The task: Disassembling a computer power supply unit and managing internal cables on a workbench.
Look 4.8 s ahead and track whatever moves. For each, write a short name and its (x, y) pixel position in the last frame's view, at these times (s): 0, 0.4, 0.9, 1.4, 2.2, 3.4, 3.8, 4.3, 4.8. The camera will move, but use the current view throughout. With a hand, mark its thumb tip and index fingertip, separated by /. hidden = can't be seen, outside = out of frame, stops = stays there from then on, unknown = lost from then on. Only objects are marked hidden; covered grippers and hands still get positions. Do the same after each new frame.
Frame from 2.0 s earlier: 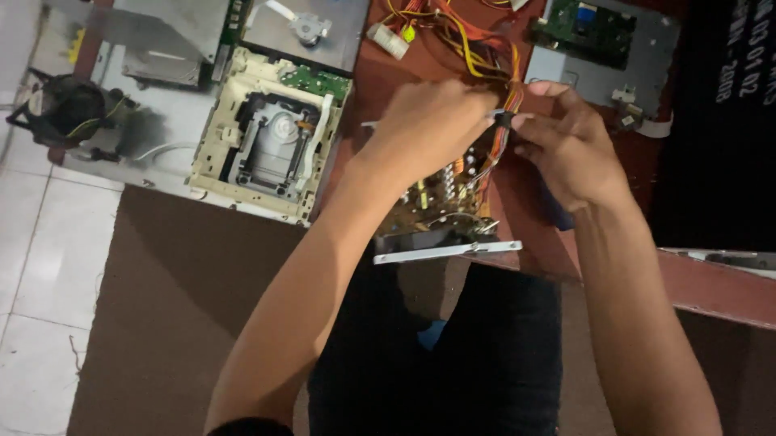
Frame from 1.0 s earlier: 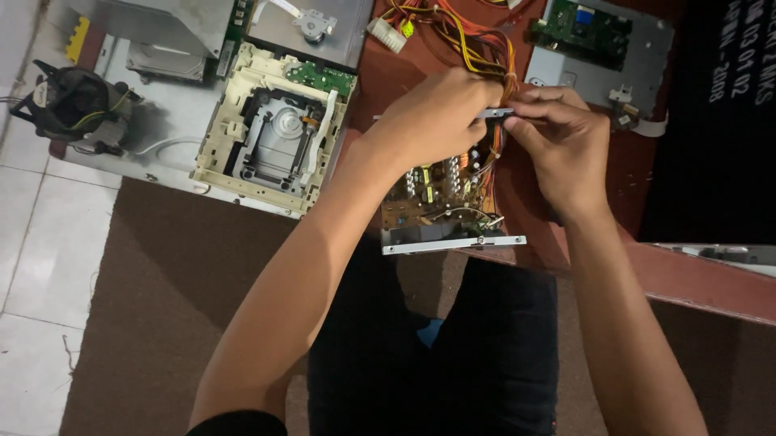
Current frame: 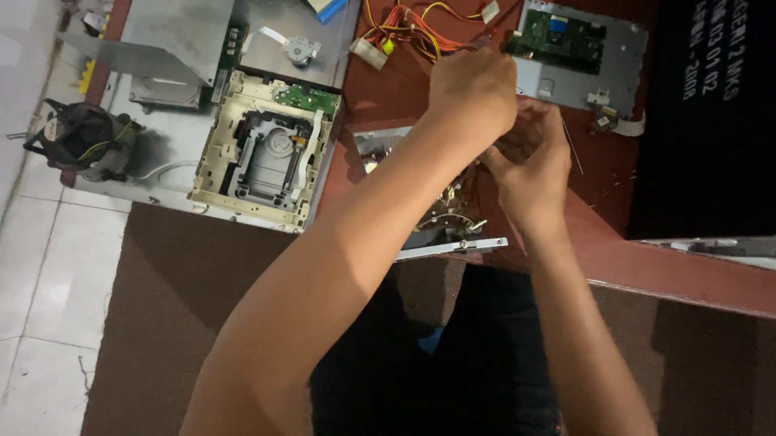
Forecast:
open power supply unit with colored wires: (424, 194) (421, 193) (421, 195) (418, 201) (405, 203) (388, 212) (386, 216) (370, 207) (371, 200)
black plastic cable grommet ring: (475, 144) (473, 149) (474, 129) (472, 134) (468, 143) (454, 165) (455, 175) stops
left hand: (503, 103)/(487, 99) (479, 114)/(475, 111) (466, 114)/(436, 132) (429, 135)/(440, 122) (463, 153)/(444, 139) (458, 182)/(434, 132) (462, 196)/(441, 148) (444, 200)/(424, 197) (430, 192)/(423, 193)
right hand: (480, 148)/(508, 110) (475, 150)/(484, 128) (488, 128)/(468, 122) (480, 129)/(473, 123) (473, 136)/(464, 129) (456, 155)/(443, 155) (460, 159)/(441, 153) (457, 173)/(447, 174) (464, 180)/(438, 156)

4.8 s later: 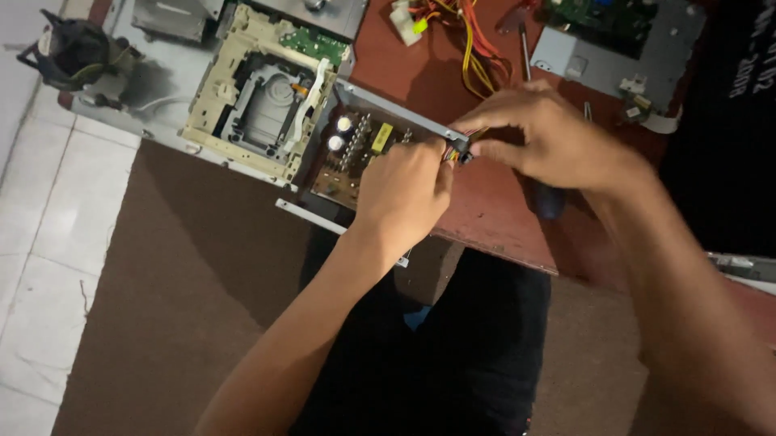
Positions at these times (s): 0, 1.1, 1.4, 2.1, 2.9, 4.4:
left hand: (439, 168)/(432, 169) (447, 160)/(432, 161) (452, 161)/(434, 167) (467, 164)/(455, 164) (464, 166)/(457, 159) (458, 169)/(458, 171)
right hand: (478, 161)/(453, 131) (467, 155)/(449, 140) (467, 156)/(459, 151) (467, 160)/(448, 147) (468, 157)/(448, 148) (475, 161)/(461, 149)

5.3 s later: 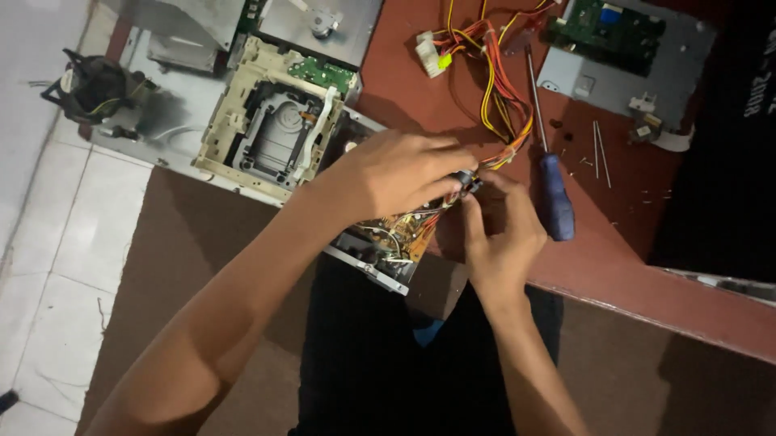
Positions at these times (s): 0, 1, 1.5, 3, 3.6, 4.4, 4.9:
open power supply unit with colored wires: (388, 203) (396, 211) (399, 212) (395, 210) (398, 213) (406, 206) (399, 202)
black plastic cable grommet ring: (468, 183) (479, 174) (482, 176) (480, 176) (472, 186) (488, 174) (486, 166)
left hand: (454, 176)/(477, 159) (458, 156)/(450, 144) (468, 174)/(487, 134) (476, 177)/(455, 166) (507, 176)/(454, 173) (461, 161)/(462, 160) (456, 158)/(459, 161)
right hand: (461, 197)/(480, 177) (472, 188)/(490, 150) (479, 191)/(499, 152) (473, 188)/(492, 165) (466, 200)/(475, 198) (478, 192)/(495, 187) (492, 173)/(474, 161)

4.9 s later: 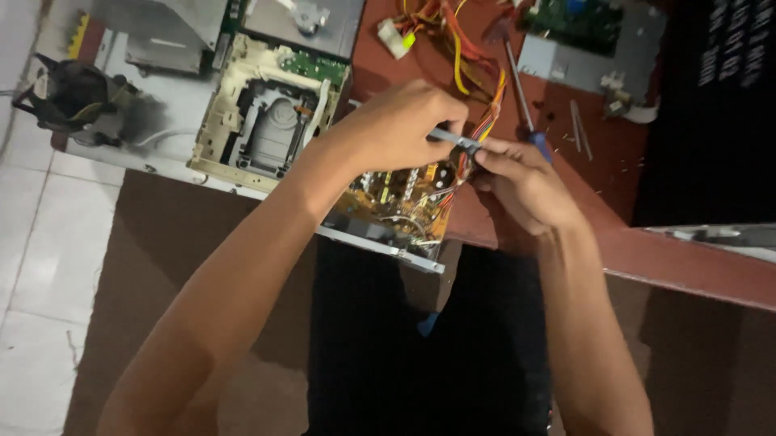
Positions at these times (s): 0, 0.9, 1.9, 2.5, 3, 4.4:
black plastic cable grommet ring: (470, 151) (473, 149) (479, 148) (480, 156) (492, 185) (517, 286)
left hand: (445, 142)/(448, 145) (454, 147)/(457, 143) (460, 141)/(474, 135) (457, 144)/(475, 132) (464, 141)/(477, 118) (507, 306)/(526, 265)
right hand: (477, 157)/(459, 148) (477, 154)/(462, 149) (501, 119)/(485, 126) (477, 171)/(490, 182) (495, 186)/(497, 197) (518, 296)/(543, 291)

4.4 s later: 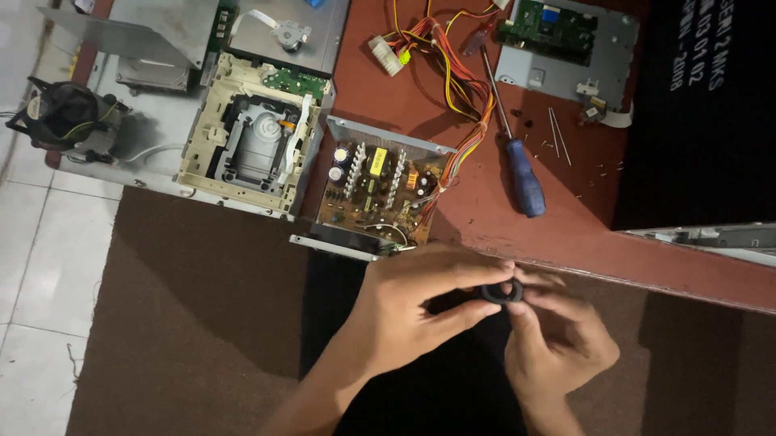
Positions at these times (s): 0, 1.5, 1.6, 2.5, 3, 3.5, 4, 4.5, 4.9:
black plastic cable grommet ring: (501, 291) (471, 287) (468, 266) (462, 181) (479, 133) (470, 141) (470, 152) stops
left hand: (489, 311)/(504, 270) (470, 310)/(477, 268) (460, 291)/(463, 243) (457, 185)/(464, 166) (472, 138)/(483, 129) (458, 135)/(468, 136) (461, 134)/(462, 134) (467, 137)/(463, 132) (468, 135)/(473, 129)
right hand: (504, 301)/(528, 296) (497, 285)/(499, 285) (494, 274)/(495, 256) (481, 184)/(480, 191) (497, 126)/(488, 145) (488, 134)/(482, 146) (486, 141)/(482, 153) (485, 147)/(481, 158) (480, 152)/(482, 148)

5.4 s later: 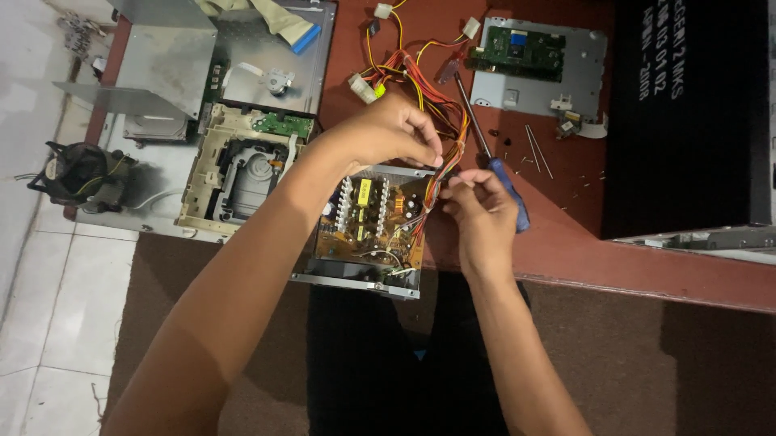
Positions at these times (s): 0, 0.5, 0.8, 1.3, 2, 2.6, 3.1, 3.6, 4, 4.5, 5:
black plastic cable grommet ring: (446, 179) (449, 175) (446, 174) (444, 172) (444, 173) (444, 175) (443, 176) (440, 175) (437, 178) (439, 181) (435, 162)
left hand: (444, 165)/(443, 150) (445, 166)/(446, 152) (447, 161)/(443, 149) (447, 158)/(441, 150) (442, 162)/(441, 156) (449, 165)/(446, 152) (443, 167)/(443, 152) (445, 174)/(443, 163) (428, 172)/(428, 158) (400, 177)/(403, 165) (405, 166)/(409, 151)
right hand: (455, 183)/(459, 177) (455, 181)/(459, 171) (452, 179)/(458, 171) (450, 175)/(455, 169) (451, 179)/(455, 174) (452, 173)/(454, 174) (453, 181)/(454, 176) (447, 177)/(449, 178) (444, 171)/(444, 172) (441, 174)/(443, 164) (438, 162)/(439, 154)

